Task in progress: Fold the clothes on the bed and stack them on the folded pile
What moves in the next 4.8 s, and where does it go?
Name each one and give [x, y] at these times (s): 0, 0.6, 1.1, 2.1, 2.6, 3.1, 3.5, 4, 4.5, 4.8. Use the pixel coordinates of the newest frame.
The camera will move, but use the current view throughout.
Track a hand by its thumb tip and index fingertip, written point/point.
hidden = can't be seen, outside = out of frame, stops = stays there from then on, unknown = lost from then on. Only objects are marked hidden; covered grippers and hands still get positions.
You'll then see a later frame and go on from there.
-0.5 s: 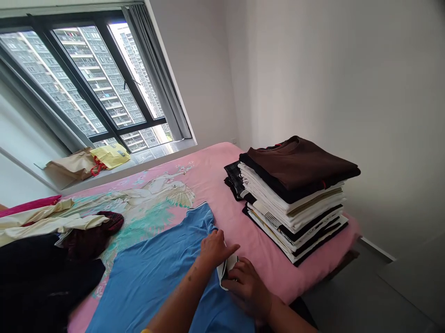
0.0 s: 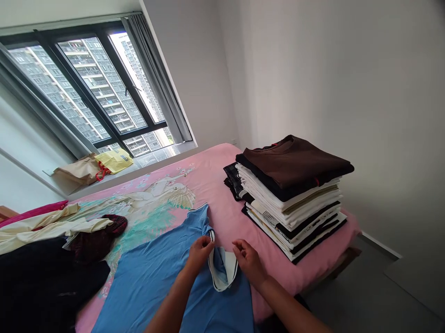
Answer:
blue polo shirt with white collar: [174, 282] [169, 279] [168, 286] [167, 294] [168, 294] [166, 299] [168, 296] [170, 297] [175, 295] [178, 290]
left hand: [215, 242]/[212, 247] [199, 259]/[196, 264] [205, 277]/[204, 280] [202, 248]/[199, 242] [207, 247]/[204, 252] [195, 237]/[193, 247] [195, 259]/[200, 251] [201, 265]/[209, 261] [204, 251]/[212, 249] [213, 232]/[223, 226]
right hand: [234, 249]/[231, 245] [210, 236]/[208, 234] [212, 236]/[208, 232] [211, 230]/[211, 235] [213, 221]/[216, 225] [222, 287]/[221, 272] [237, 270]/[234, 268] [243, 271]/[243, 269] [228, 261]/[228, 251] [232, 244]/[230, 247]

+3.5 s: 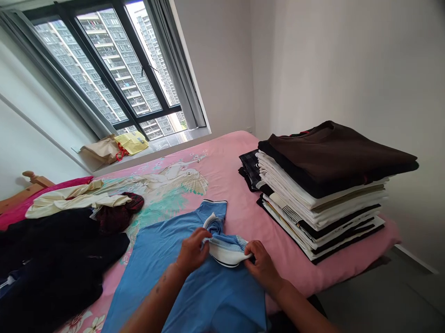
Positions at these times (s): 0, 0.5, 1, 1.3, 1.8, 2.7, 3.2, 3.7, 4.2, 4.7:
blue polo shirt with white collar: [182, 273] [184, 274] [189, 274] [192, 269] [193, 265] [206, 237] [203, 240] [193, 256] [195, 255] [188, 268]
left hand: [209, 242]/[213, 236] [214, 249]/[222, 246] [218, 236]/[226, 235] [229, 219]/[239, 215] [203, 222]/[206, 219] [210, 187]/[208, 182] [203, 259]/[206, 249] outside/[127, 326] outside outside/[116, 332]
right hand: [250, 259]/[248, 256] [257, 261]/[258, 259] [243, 249]/[243, 240] [248, 233]/[244, 236] [247, 233]/[244, 235] [250, 215]/[246, 215] [263, 228]/[255, 218] [255, 241]/[255, 237] [270, 279]/[274, 278] [263, 306]/[266, 315]

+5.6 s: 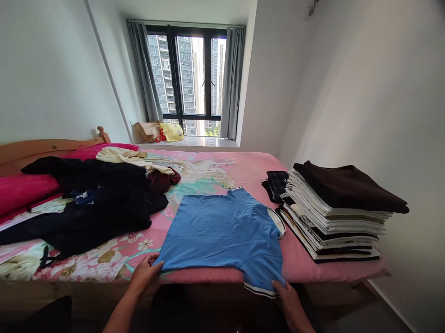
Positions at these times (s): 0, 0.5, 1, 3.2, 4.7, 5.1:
blue polo shirt with white collar: [219, 231] [219, 233] [220, 235] hidden [215, 220] [216, 218]
left hand: [163, 259]/[160, 255] [161, 261]/[159, 257] [162, 266]/[157, 261] [209, 250]/[205, 235] [185, 201]/[186, 198] [188, 197]/[190, 195]
right hand: [271, 278]/[270, 278] [283, 292]/[279, 295] [274, 306]/[278, 313] unknown

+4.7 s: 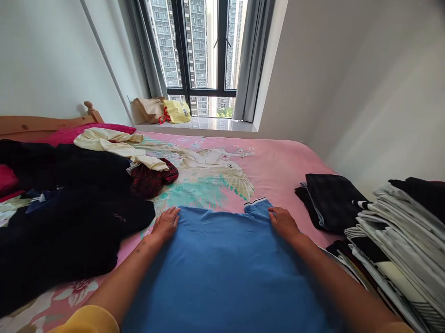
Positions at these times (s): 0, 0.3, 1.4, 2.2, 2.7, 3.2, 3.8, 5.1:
blue polo shirt with white collar: [222, 277] [224, 262] [227, 255] [230, 295] outside outside outside outside
left hand: [178, 217]/[181, 210] [183, 209]/[188, 205] [204, 242]/[213, 237] [145, 310]/[146, 278] outside outside outside outside
right hand: [272, 214]/[269, 211] [266, 204]/[270, 204] [247, 217]/[247, 217] [245, 243]/[247, 227] outside outside outside outside/[319, 325]

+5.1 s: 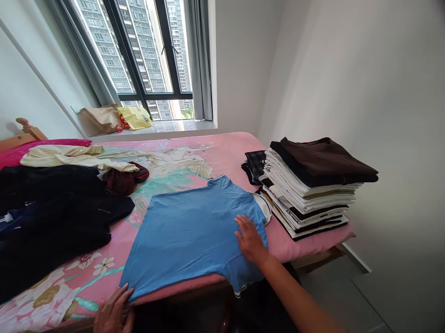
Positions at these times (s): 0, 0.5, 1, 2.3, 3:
left hand: [131, 308]/[135, 290] [127, 310]/[131, 292] [191, 257]/[191, 240] [127, 306]/[131, 287] [121, 314]/[125, 298]
right hand: [237, 232]/[233, 219] [253, 234]/[255, 220] [238, 241]/[238, 227] [261, 280]/[254, 274] [263, 288]/[260, 288]

